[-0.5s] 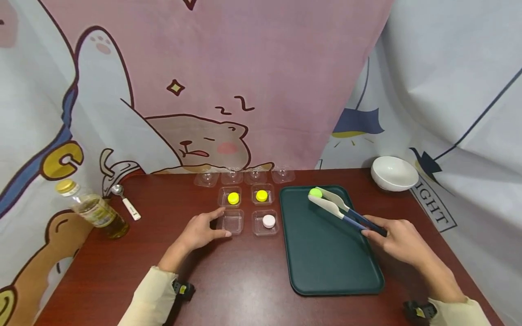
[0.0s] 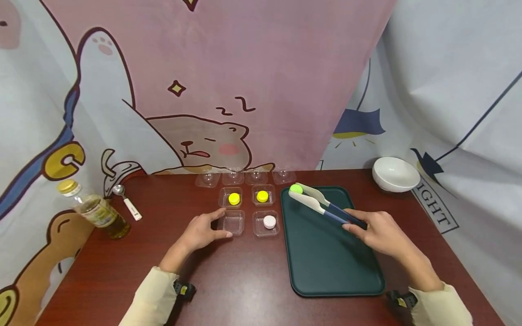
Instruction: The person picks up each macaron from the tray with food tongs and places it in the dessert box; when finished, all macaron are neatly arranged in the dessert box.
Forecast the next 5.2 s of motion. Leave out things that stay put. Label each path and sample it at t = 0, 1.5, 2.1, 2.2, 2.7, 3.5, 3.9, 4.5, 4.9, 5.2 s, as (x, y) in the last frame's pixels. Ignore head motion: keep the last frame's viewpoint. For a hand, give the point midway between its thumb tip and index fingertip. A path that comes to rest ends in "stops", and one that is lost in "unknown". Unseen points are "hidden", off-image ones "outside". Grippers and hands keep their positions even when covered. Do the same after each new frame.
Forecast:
blue food tongs with white tips: (329, 209) (272, 224) (270, 226) (270, 226) (270, 227) (270, 227) (289, 213) (353, 196) (370, 195) (372, 198)
green macaron: (296, 189) (234, 215) (232, 218) (232, 219) (232, 219) (236, 223) stops
right hand: (349, 219) (288, 228) (283, 231) (283, 231) (284, 231) (284, 231) (307, 218) (368, 205) (383, 205) (384, 206)

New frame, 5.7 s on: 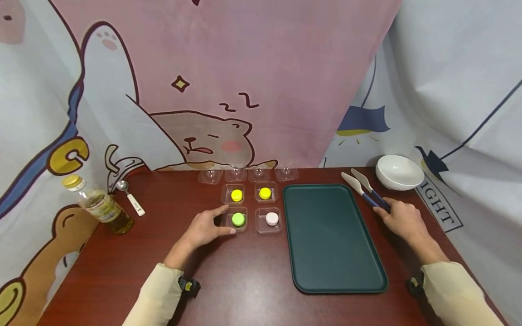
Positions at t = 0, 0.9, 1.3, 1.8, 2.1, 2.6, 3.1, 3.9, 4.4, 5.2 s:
blue food tongs with white tips: (374, 198) (375, 208) (377, 213) stops
clear plastic dome lid: (287, 173) (287, 173) (287, 173) (287, 173) (287, 173) (287, 173) (286, 173) (290, 171) (279, 175) (260, 186)
right hand: (384, 206) (383, 211) (376, 191) (335, 168) (316, 167) (306, 170) (301, 174) (307, 170) (297, 172) (279, 185)

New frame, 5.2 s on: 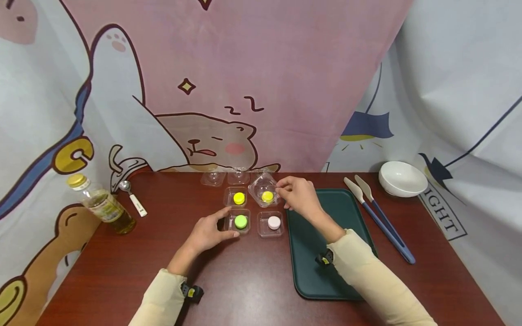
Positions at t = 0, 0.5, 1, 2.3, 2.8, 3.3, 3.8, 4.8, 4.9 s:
clear plastic dome lid: (264, 189) (261, 191) (252, 192) (240, 198) (240, 200) (238, 210) (237, 217) stops
left hand: (241, 220) (239, 220) (230, 207) (238, 195) (237, 198) (235, 208) (232, 218) stops
right hand: (282, 189) (278, 190) (273, 191) (257, 200) (256, 200) (253, 209) (250, 217) stops

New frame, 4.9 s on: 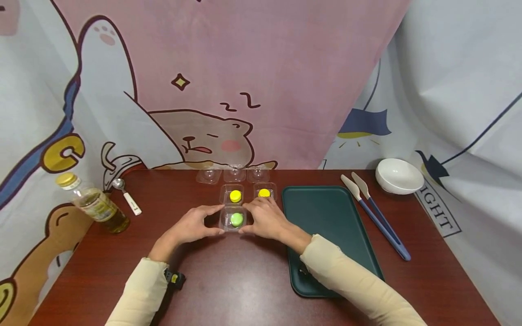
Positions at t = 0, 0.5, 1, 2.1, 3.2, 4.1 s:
left hand: (230, 218) (230, 219) (230, 220) (225, 218) (199, 178) (205, 179)
right hand: (246, 219) (246, 220) (247, 222) (258, 215) (275, 224) (275, 224)

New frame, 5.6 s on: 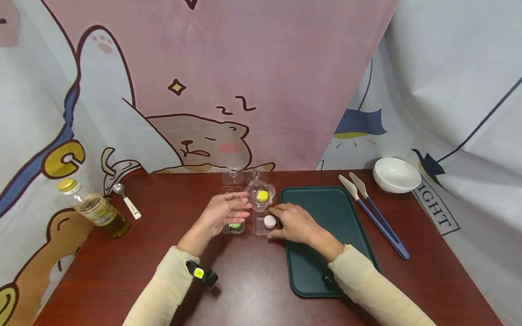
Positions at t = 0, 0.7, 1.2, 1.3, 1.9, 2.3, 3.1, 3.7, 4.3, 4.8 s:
clear plastic dome lid: (259, 194) (265, 194) (267, 195) (267, 195) (269, 196) (269, 199) (268, 212) (267, 217) stops
left hand: (253, 198) (260, 198) (263, 196) (263, 196) (263, 193) (266, 197) (267, 212) (265, 216) (264, 221) (263, 222)
right hand: (273, 223) (279, 194) (282, 189) (281, 189) (286, 192) (284, 201) (283, 212) (282, 218) (281, 221) (280, 222)

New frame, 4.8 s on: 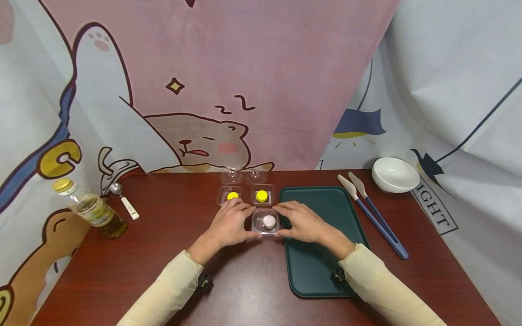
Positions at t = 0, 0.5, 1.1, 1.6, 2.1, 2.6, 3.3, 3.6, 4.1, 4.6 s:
left hand: (262, 222) (263, 224) (263, 225) (263, 225) (252, 208) (223, 189) (229, 192) stops

